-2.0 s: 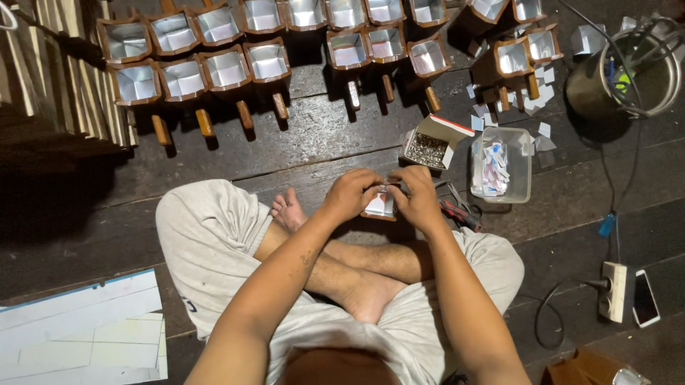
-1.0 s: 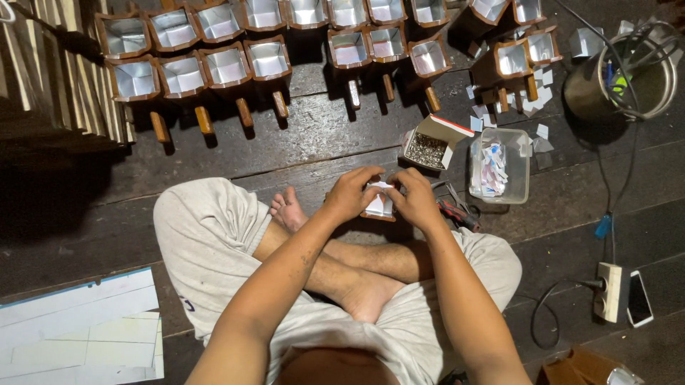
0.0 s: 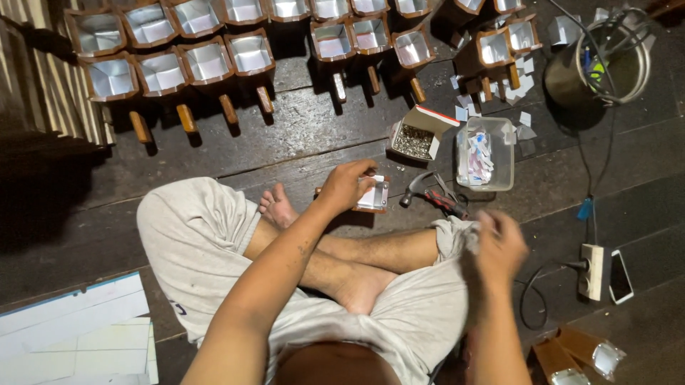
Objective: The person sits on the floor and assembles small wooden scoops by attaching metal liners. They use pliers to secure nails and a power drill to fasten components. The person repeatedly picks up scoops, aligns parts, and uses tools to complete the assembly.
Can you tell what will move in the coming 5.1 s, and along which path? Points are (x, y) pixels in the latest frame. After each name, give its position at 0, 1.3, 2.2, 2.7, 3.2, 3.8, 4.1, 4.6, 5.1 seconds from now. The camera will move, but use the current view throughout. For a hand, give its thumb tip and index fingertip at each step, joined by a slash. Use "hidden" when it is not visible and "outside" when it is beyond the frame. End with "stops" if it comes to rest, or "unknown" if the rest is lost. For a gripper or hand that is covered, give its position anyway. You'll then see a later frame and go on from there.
red power drill: hidden (545, 231) (446, 190) (442, 187) (442, 188) (431, 178) (422, 173) (416, 175) (501, 205)
right hand: (483, 216)/(485, 216) (549, 273)/(588, 236) (465, 223)/(489, 169) (458, 221)/(479, 168) (459, 223)/(480, 168) (447, 207)/(457, 152) (437, 208)/(445, 153) (431, 208)/(440, 154) (517, 248)/(552, 187)

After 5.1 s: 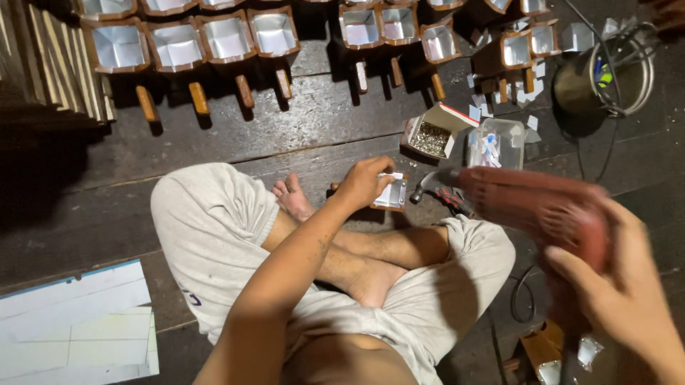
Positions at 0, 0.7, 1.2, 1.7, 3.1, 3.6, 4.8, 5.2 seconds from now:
red power drill: (541, 214) (490, 347) hidden hidden hidden hidden hidden (512, 336)
claw hammer with red and black handle: (441, 192) (441, 192) (441, 192) (441, 192) (441, 192) (441, 192) (461, 193) (408, 199)
left hand: (393, 179)/(392, 170) (394, 179)/(396, 168) (393, 180)/(395, 170) (392, 178)/(394, 170) (393, 178)/(396, 170) (391, 178)/(392, 171) (390, 182)/(382, 178) (388, 178)/(381, 177)
right hand: (557, 257)/(594, 200) (498, 358)/(483, 352) (477, 194)/(484, 184) (426, 145)/(428, 136) (412, 166)/(406, 161) (402, 170)/(399, 169) (445, 208)/(459, 186) (409, 213)/(419, 194)

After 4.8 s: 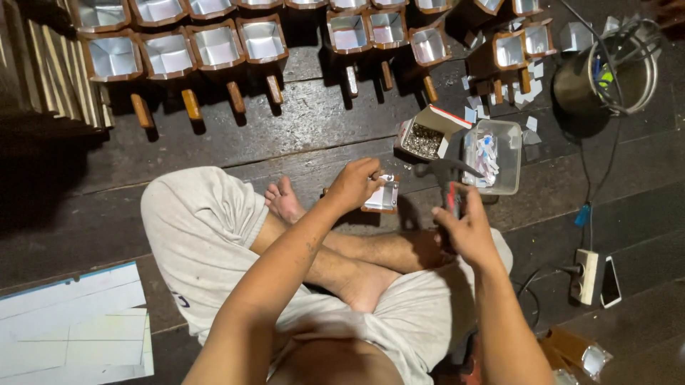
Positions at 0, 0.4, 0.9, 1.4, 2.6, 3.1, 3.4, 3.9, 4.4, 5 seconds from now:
red power drill: hidden (500, 340) (500, 340) (500, 340) (500, 340) (502, 349) (593, 356) (542, 233) (408, 188) (408, 182)
claw hammer with red and black handle: (451, 195) (399, 201) (405, 200) (405, 198) (437, 195) stops
right hand: (434, 210)/(449, 188) (399, 216)/(409, 196) (403, 218)/(411, 199) (402, 219)/(410, 197) (501, 308)/(531, 318) (494, 368)/(485, 355) (561, 383)/(547, 358) (561, 280)/(610, 235) (477, 233)/(504, 179) (471, 229)/(495, 177)

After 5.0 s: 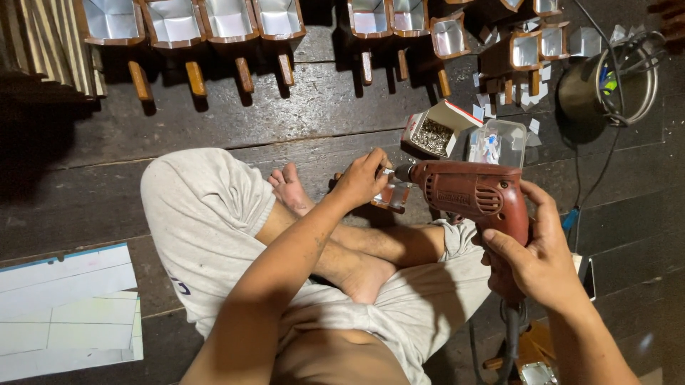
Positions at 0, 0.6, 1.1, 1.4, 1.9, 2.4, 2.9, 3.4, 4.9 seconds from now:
red power drill: (475, 195) (475, 185) (470, 190) (545, 220) (556, 361) (493, 355) stops
left hand: (385, 178)/(386, 166) (380, 178)/(386, 167) (381, 177)/(385, 168) (386, 177)/(384, 172) (385, 180)/(385, 172) (382, 178)/(374, 175) stops
right hand: (489, 234)/(516, 184) (474, 229)/(493, 172) (472, 230)/(491, 174) (526, 255)/(561, 197) (542, 369)/(531, 351) (479, 353)/(505, 363) (433, 149)/(436, 130) (434, 136)/(437, 131) (391, 168)/(391, 168)

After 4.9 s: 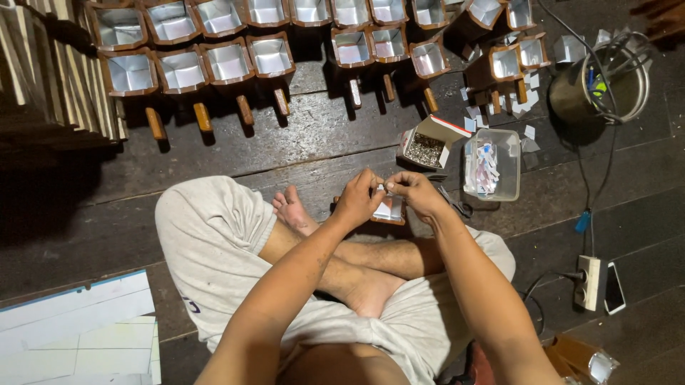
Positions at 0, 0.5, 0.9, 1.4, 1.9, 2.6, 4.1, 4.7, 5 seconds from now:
claw hammer with red and black handle: (446, 207) (446, 207) (437, 201) (455, 211) (421, 219) (417, 215) (453, 208) (462, 215) (462, 215)
small white metal strip: (386, 188) (385, 189) (391, 192) (392, 191) (391, 190) hidden (401, 191) (398, 196) (399, 202)
left hand: (382, 193)/(373, 189) (381, 193)/(372, 190) (382, 194)/(372, 194) (383, 193)/(372, 194) (381, 194)/(372, 195) (380, 194)/(371, 195) (388, 185)/(401, 169) (377, 191)/(383, 178) (379, 189)/(382, 177)
right hand: (386, 183)/(387, 183) (382, 187)/(394, 178) (429, 212)/(446, 196) (440, 227)/(453, 205) (405, 232)/(415, 204) (398, 230)/(407, 204) (435, 207)/(434, 200) (478, 176)/(480, 173) (500, 170)/(502, 167)

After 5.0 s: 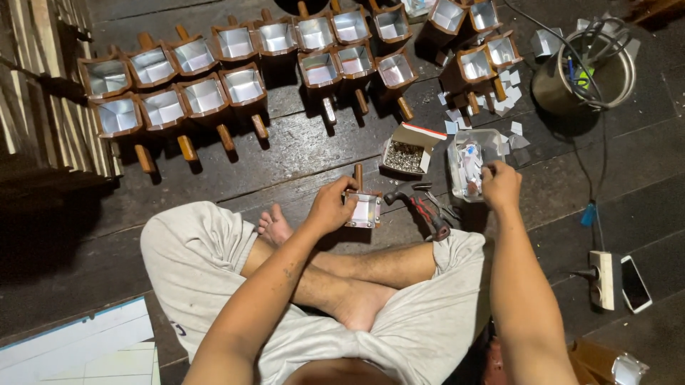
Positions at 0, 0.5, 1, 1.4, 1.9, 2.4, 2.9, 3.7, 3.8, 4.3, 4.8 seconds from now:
small white metal strip: (479, 176) (365, 193) (365, 196) (363, 195) (365, 196) (367, 196) (364, 197) (366, 195) stops
left hand: (356, 199)/(358, 187) (365, 202)/(367, 188) (357, 198)/(360, 196) (357, 198)/(361, 184) (359, 200)/(361, 187) (359, 201)/(362, 185) (361, 198)/(363, 186) (366, 198)/(370, 186) stops
right hand: (486, 169)/(488, 166) (379, 209)/(381, 197) (377, 200)/(373, 189) (370, 197)/(370, 193) (371, 200)/(373, 196) (371, 201)/(374, 194) (368, 198)/(369, 193) (372, 192)/(373, 190) (380, 194)/(383, 189) outside outside

